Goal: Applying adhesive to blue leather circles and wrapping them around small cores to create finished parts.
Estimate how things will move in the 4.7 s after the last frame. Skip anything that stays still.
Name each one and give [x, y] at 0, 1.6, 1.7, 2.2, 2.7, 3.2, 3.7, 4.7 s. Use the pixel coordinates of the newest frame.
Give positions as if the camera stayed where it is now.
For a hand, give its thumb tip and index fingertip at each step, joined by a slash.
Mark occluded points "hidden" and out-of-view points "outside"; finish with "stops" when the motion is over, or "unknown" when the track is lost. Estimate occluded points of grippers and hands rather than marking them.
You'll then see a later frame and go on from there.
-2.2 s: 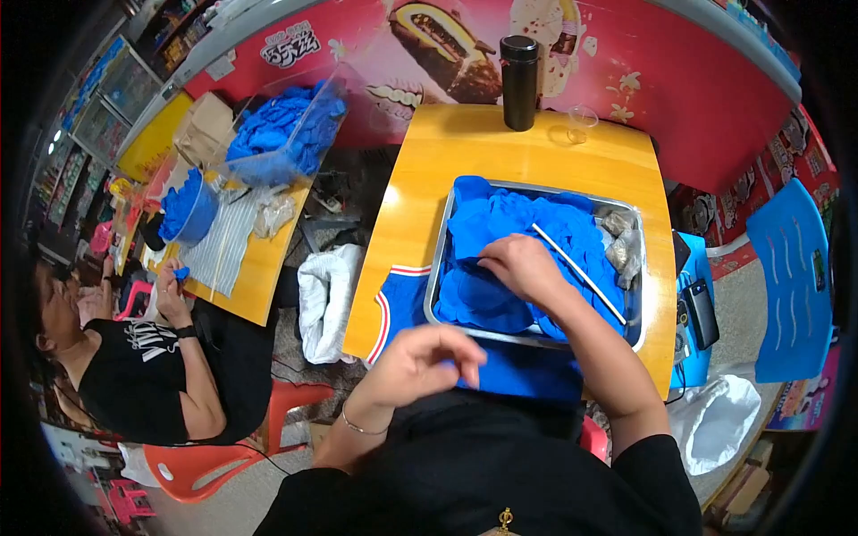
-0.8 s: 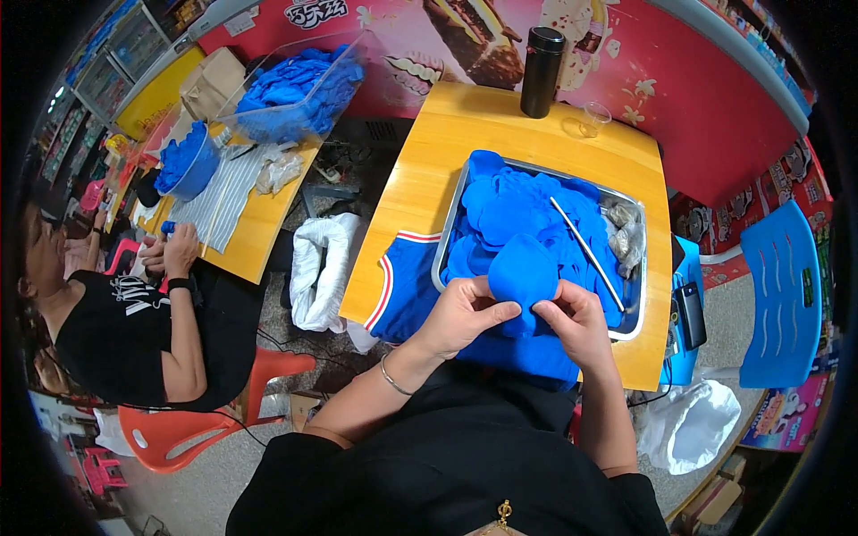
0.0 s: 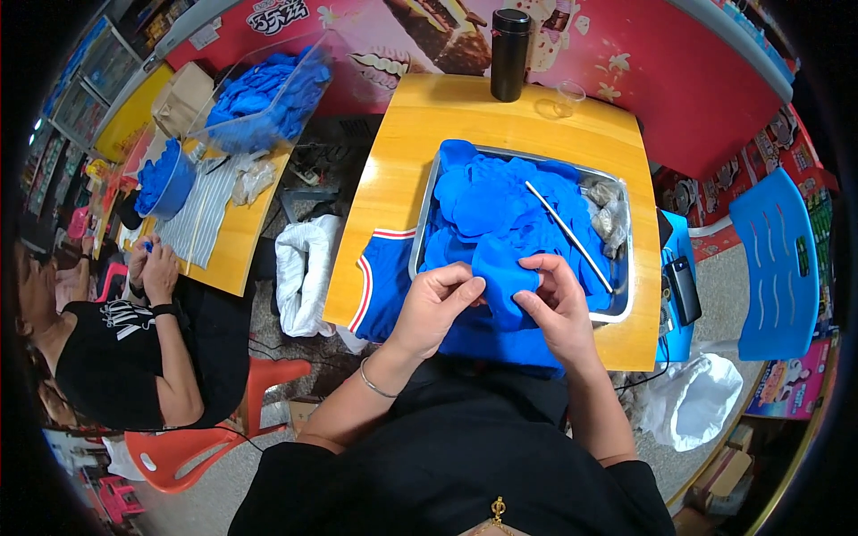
blue sewn fabric piece: [504, 279] [498, 279] [501, 277] [502, 277] [492, 278] [489, 264] stops
left hand: [486, 282]/[490, 283] [499, 294]/[497, 281] [492, 287]/[492, 273] [505, 295]/[496, 293] [486, 272]/[482, 264] [484, 263]/[474, 255] [494, 284]/[482, 263] [488, 263]/[487, 258]
right hand: [519, 292]/[528, 258] [518, 290]/[521, 281] [512, 295]/[514, 288] [526, 274]/[522, 264] [495, 290]/[504, 289] [502, 268]/[514, 270] [512, 258]/[519, 255] [510, 252]/[512, 245]

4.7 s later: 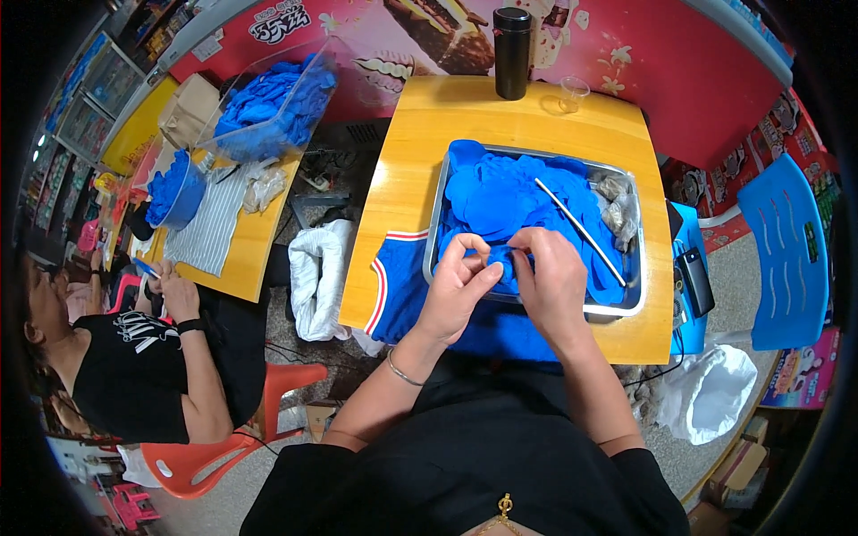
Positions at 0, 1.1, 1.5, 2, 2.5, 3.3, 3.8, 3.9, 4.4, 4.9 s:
blue sewn fabric piece: [501, 264] [495, 273] [498, 271] [506, 271] [514, 249] [512, 254] [512, 245] [517, 247] [509, 249] [496, 252]
left hand: [501, 261]/[500, 256] [484, 263]/[501, 256] [514, 287]/[511, 275] [503, 268]/[501, 256] [508, 265]/[503, 260] [508, 261]/[502, 248] [507, 254]/[503, 248] [508, 252]/[505, 245] [497, 255]/[500, 238] [509, 268]/[497, 268]
right hand: [522, 249]/[523, 242] [532, 243]/[544, 233] [516, 268]/[522, 258] [519, 276]/[522, 266] [520, 262]/[528, 243] [524, 259]/[532, 242] [524, 250]/[527, 243] [526, 251]/[527, 244] [517, 261]/[522, 255] [521, 258]/[520, 250]

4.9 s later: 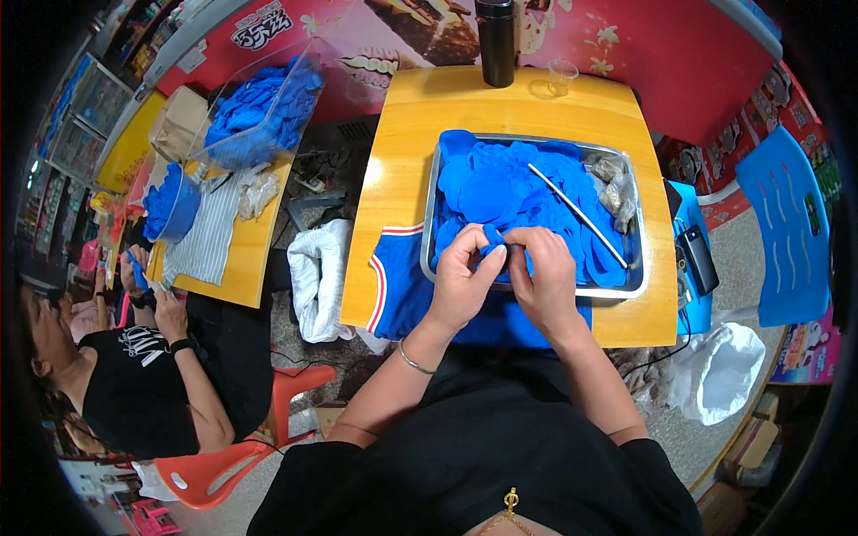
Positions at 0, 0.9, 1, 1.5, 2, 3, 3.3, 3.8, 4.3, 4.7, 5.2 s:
blue sewn fabric piece: [493, 241] [500, 272] [501, 262] [493, 251] [502, 253] [519, 252] [516, 255] [512, 252] [508, 263] [513, 265] [518, 257]
left hand: [508, 256]/[495, 257] [496, 264]/[505, 260] [487, 251]/[498, 245] [473, 242]/[487, 232] [488, 241]/[480, 213] [501, 276]/[500, 230] [510, 280]/[498, 236] [499, 255]/[486, 236] [491, 267]/[487, 230] [504, 270]/[496, 238] [484, 252]/[487, 240]
right hand: [519, 246]/[517, 237] [518, 254]/[522, 241] [515, 256]/[521, 241] [512, 261]/[515, 252] [513, 263]/[525, 248] [534, 242]/[540, 241] [528, 231]/[540, 239] [529, 234]/[540, 241] [529, 234]/[538, 241] [526, 239]/[533, 239] [537, 252]/[534, 242]

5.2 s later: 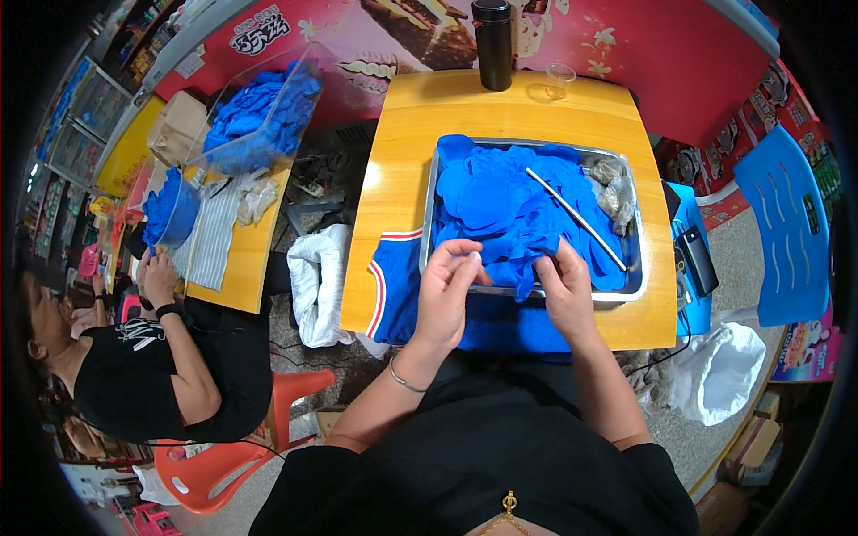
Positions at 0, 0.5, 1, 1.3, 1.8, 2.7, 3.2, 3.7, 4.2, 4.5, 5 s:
blue sewn fabric piece: [516, 261] [515, 284] [510, 282] [506, 278] [472, 269] [481, 251] [494, 243] [487, 251] stops
thin pale stick: [576, 218] [576, 218] [576, 218] [576, 218] [574, 206] [526, 280] [526, 282] [525, 284] [521, 278] [521, 290] [529, 281]
left hand: [482, 257]/[486, 245] [502, 263]/[510, 255] [501, 265]/[496, 254] [492, 254]/[490, 245] [465, 244]/[460, 227] [497, 247]/[480, 226] [523, 241]/[520, 228] [517, 251]/[520, 228] [469, 245]/[498, 221] [454, 246]/[497, 212] [480, 247]/[483, 219]
right hand: [535, 256]/[532, 246] [528, 274]/[530, 240] [534, 276]/[532, 269] [547, 263]/[549, 259] [590, 217]/[589, 203] [544, 285]/[538, 268] [530, 292]/[526, 281] [529, 293]/[524, 279] [532, 286]/[528, 273] [531, 297]/[521, 286] [536, 287]/[531, 276]

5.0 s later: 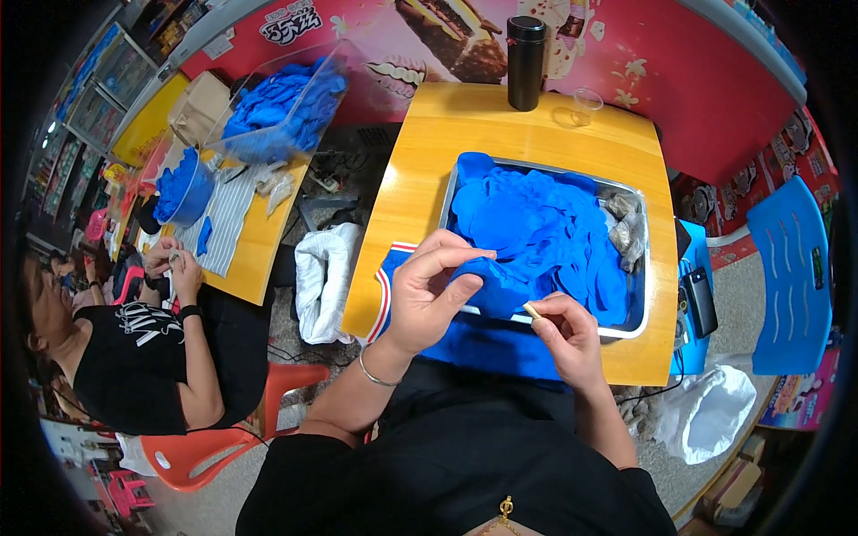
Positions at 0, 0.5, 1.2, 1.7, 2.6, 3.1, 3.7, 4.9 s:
blue sewn fabric piece: [493, 288] [488, 304] [488, 307] [496, 307] [485, 279] [473, 293] [482, 314] [497, 305]
thin pale stick: [531, 311] [519, 325] [522, 322] [525, 320] [550, 284] [530, 308] [516, 338] [520, 337]
left hand: [487, 279]/[493, 251] [495, 290]/[503, 269] [498, 293]/[507, 273] [511, 299]/[518, 276] [447, 262]/[476, 244] [449, 251]/[480, 245] [504, 262]/[525, 274] [489, 289]/[518, 267]
right hand: [537, 318]/[533, 307] [527, 331]/[517, 322] [533, 324]/[523, 313] [535, 323]/[532, 308] [545, 325]/[541, 312] [559, 317]/[557, 304] [545, 330]/[542, 324] [531, 334]/[521, 324]

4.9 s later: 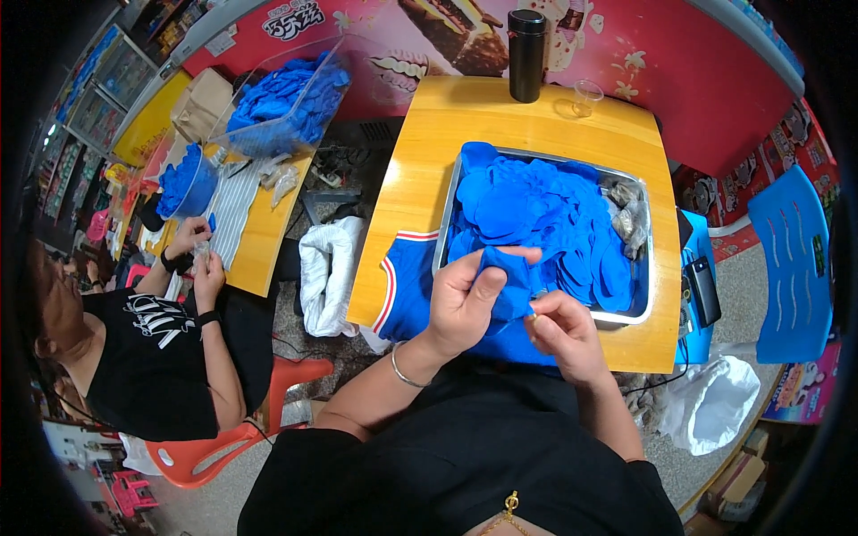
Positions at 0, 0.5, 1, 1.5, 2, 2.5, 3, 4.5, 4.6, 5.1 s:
blue sewn fabric piece: [507, 284] [507, 295] [493, 276] [493, 270] [491, 280] [499, 285] [505, 276] [498, 304] [498, 304] [493, 290]
thin pale stick: [530, 318] [528, 319] [527, 309] [533, 300] [528, 293] [534, 286] [538, 294] [534, 290] [534, 290] [526, 297]
left hand: [499, 267]/[527, 247] [500, 284]/[530, 266] [476, 263]/[511, 250] [491, 259]/[508, 243] [473, 243]/[505, 237] [468, 253]/[509, 233] [509, 250]/[511, 223] [502, 268]/[507, 254] [504, 271]/[511, 257] [478, 250]/[487, 244]
right hand: [540, 316]/[530, 307] [537, 320]/[527, 315] [536, 317]/[528, 308] [543, 307]/[537, 298] [539, 312]/[537, 300] [544, 301]/[542, 292] [546, 300]/[539, 295] [540, 299]/[546, 283] [537, 299]/[542, 285] [527, 303]/[526, 296]

